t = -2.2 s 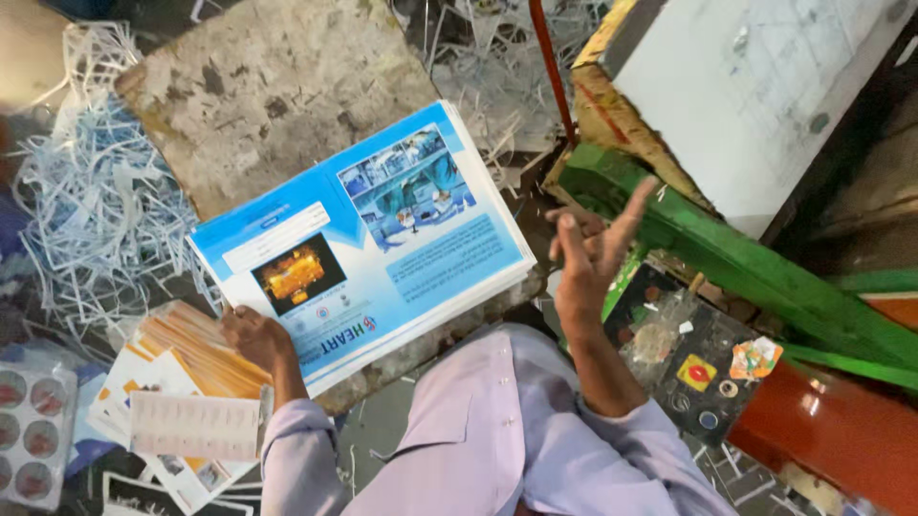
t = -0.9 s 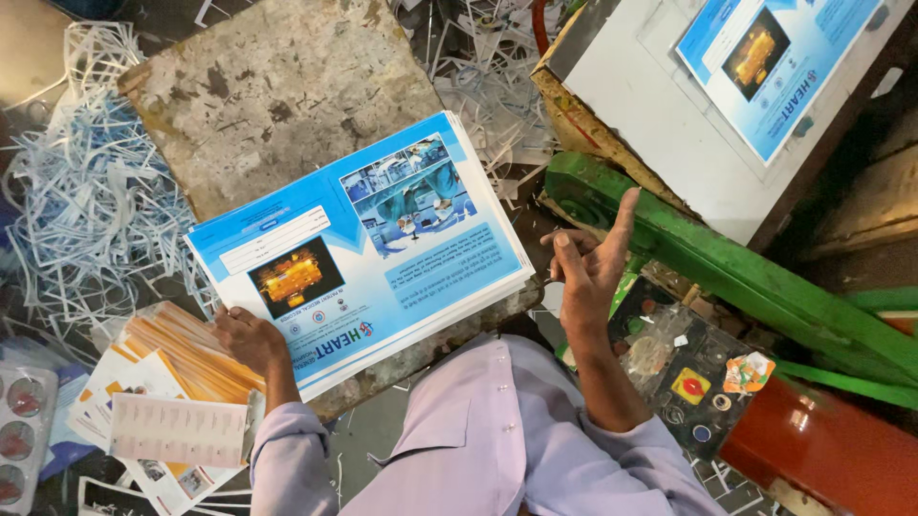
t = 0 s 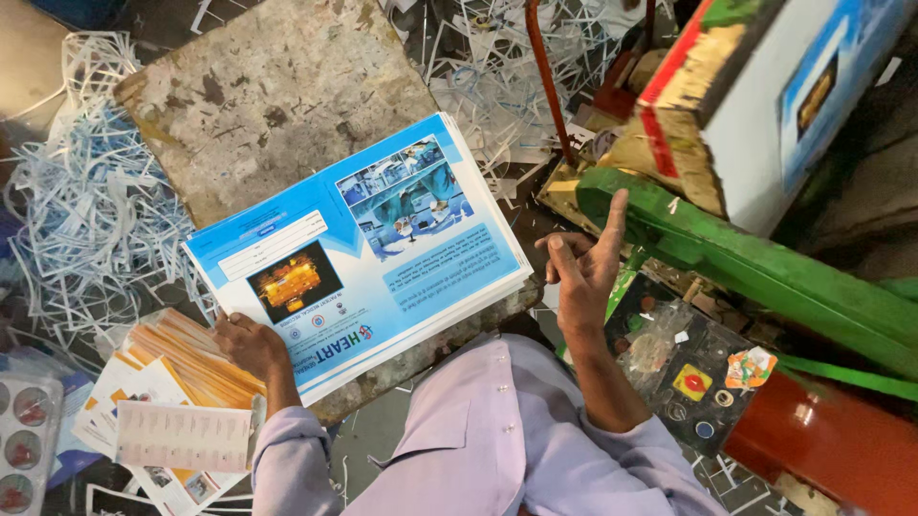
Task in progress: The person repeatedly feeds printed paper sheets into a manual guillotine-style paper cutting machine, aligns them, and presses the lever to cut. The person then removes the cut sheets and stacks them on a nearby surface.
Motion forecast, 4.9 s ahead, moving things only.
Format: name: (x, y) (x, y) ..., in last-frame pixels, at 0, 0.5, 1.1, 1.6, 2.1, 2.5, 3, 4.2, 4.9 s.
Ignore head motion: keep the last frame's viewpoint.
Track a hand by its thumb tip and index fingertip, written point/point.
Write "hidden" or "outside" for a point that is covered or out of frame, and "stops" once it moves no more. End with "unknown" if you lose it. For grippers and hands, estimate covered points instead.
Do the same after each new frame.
blue printed hospital sheet: (829, 72) hidden hidden hidden hidden (578, 125) (346, 244) (362, 245) (362, 245)
left hand: (232, 315)/(221, 309) (229, 315)/(221, 309) (224, 301)/(207, 301) (432, 220)/(431, 214) (592, 171)/(570, 167) (503, 158)/(488, 147) (237, 317)/(233, 311) (278, 266)/(264, 251) (537, 188)/(545, 171)
right hand: (556, 236)/(621, 193) (553, 239)/(616, 194) (522, 261)/(578, 209) (806, 199)/(824, 186) unknown

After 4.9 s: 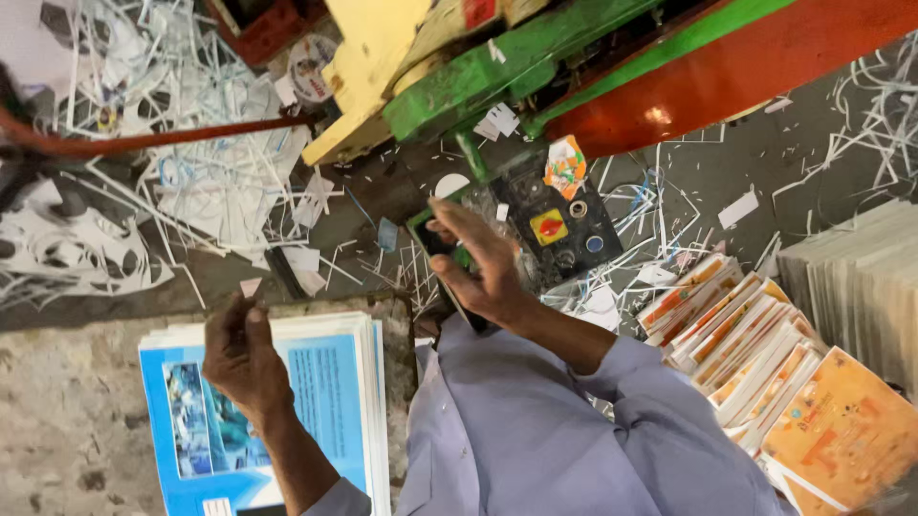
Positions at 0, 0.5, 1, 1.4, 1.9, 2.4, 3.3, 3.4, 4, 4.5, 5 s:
blue printed hospital sheet: hidden hidden (218, 73) (166, 405) outside (254, 486) (253, 474) (264, 470) (273, 458) stops
left hand: (256, 313)/(241, 296) (301, 257)/(294, 242) (286, 198)/(280, 189) (193, 466)/(159, 484) outside outside outside outside outside outside outside

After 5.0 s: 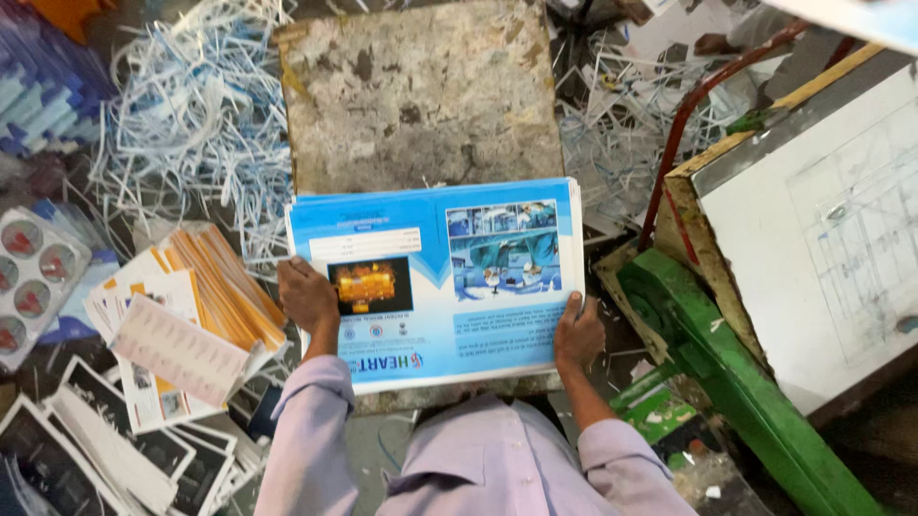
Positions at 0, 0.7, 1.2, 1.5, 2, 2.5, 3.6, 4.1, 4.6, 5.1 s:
blue printed hospital sheet: hidden hidden hidden (889, 284) (889, 284) hidden hidden (726, 235) (463, 287) (420, 275)
left hand: (290, 257)/(292, 267) (387, 207)/(374, 199) (508, 284)/(518, 265) (522, 297)/(527, 284) (535, 291)/(540, 278) (511, 287)/(516, 280) (662, 304)/(658, 302) (683, 278)/(672, 270) (342, 310)/(343, 296) (300, 292)/(286, 277)
right hand: (575, 293)/(581, 299) (592, 348)/(603, 331) (639, 373)/(645, 359) (618, 379)/(628, 368) (623, 376)/(630, 365) (614, 377)/(620, 369) unknown

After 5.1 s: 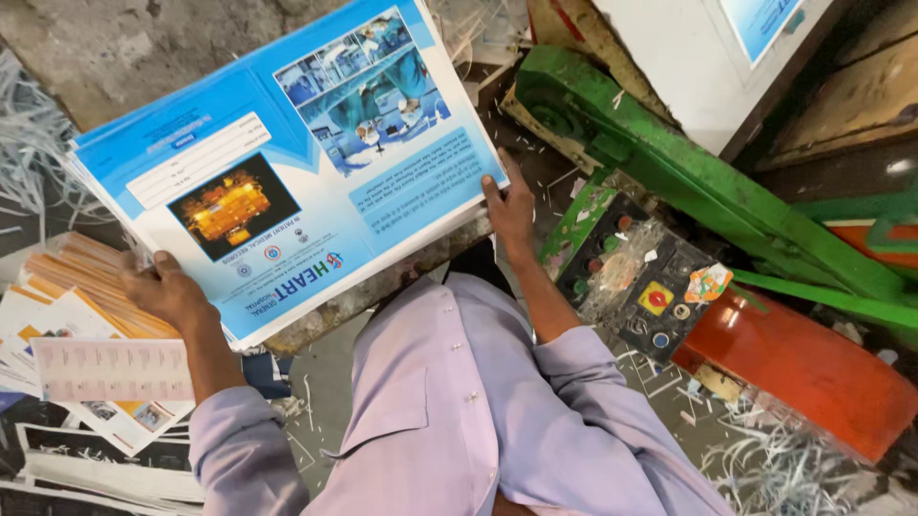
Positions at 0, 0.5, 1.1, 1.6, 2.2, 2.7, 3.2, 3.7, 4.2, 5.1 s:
blue printed hospital sheet: (287, 172) (319, 162) (315, 166) (315, 166) (315, 166) (315, 166) (315, 166) hidden hidden hidden
blue printed hospital sheet: (760, 22) (760, 22) hidden hidden hidden outside (509, 55) (297, 165) (297, 165) (319, 166)
left hand: (158, 246)/(130, 236) (156, 235)/(142, 235) (354, 131)/(347, 113) (490, 107)/(494, 98) (507, 119)/(508, 112) (566, 86)/(559, 78) (373, 111)/(367, 95) (155, 243)/(144, 228) (152, 232)/(147, 228) (220, 156)/(209, 157)
right hand: (484, 181)/(504, 154) (482, 170)/(496, 142) (525, 195)/(554, 167) (669, 198)/(690, 185) (858, 156)/(891, 144) outside (571, 181)/(562, 180) (490, 168)/(509, 143) (489, 171)/(499, 152) (515, 181)/(541, 157)

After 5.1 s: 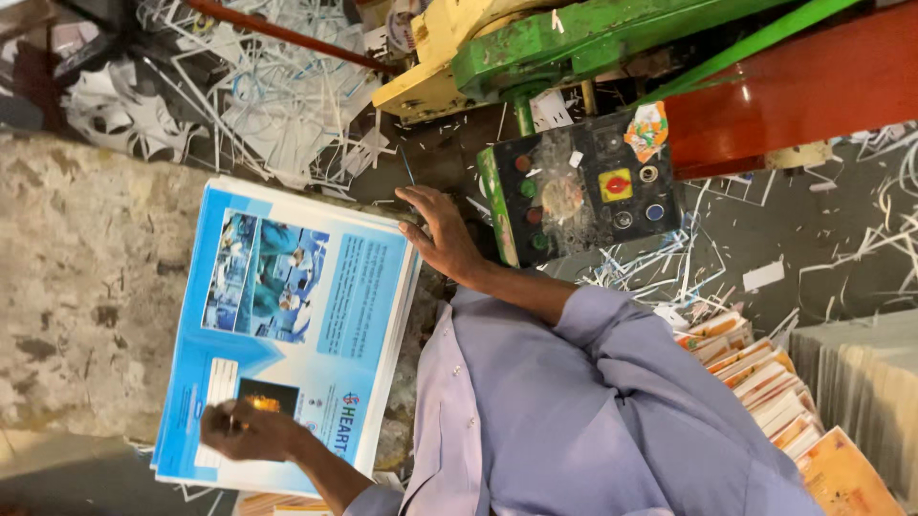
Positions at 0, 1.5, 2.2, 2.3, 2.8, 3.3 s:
blue printed hospital sheet: hidden outside (268, 328) (277, 357) (285, 345) (288, 341)
left hand: (220, 403)/(219, 406) (388, 114)/(379, 105) (216, 476)/(194, 470) (226, 490)/(214, 486) (250, 467)/(241, 467) (227, 472)/(219, 473)
right hand: (403, 226)/(401, 191) outside (420, 171)/(425, 139) (410, 200)/(412, 159) (404, 218)/(403, 191) (390, 207)/(389, 169)

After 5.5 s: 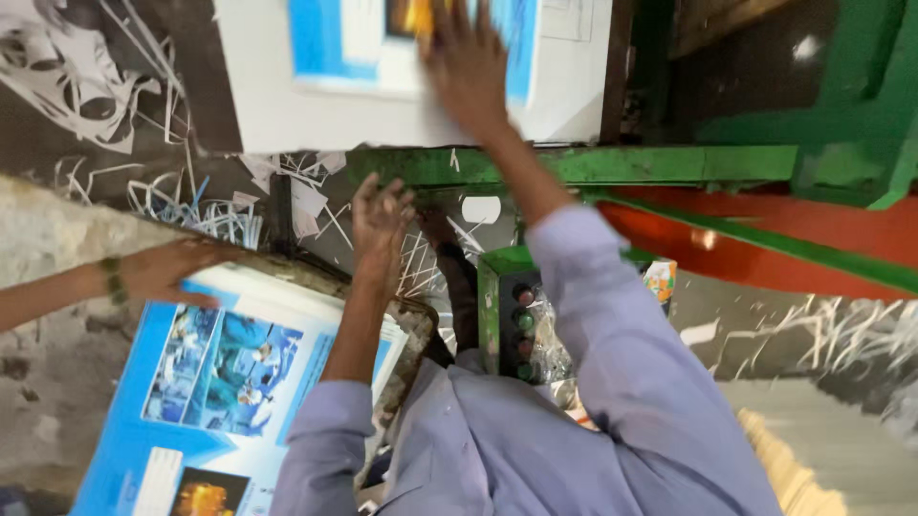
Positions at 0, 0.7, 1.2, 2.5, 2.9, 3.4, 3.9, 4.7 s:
blue printed hospital sheet: hidden (225, 440) (223, 433) (252, 404) (252, 404) (252, 404) (252, 404) hidden
blue printed hospital sheet: hidden (507, 18) hidden hidden hidden hidden hidden (247, 430)
left hand: (388, 200)/(375, 179) outside outside (309, 373)/(306, 367) (331, 341)/(330, 333) (358, 309)/(359, 300) (380, 235)/(363, 215) (206, 511)/(191, 508)

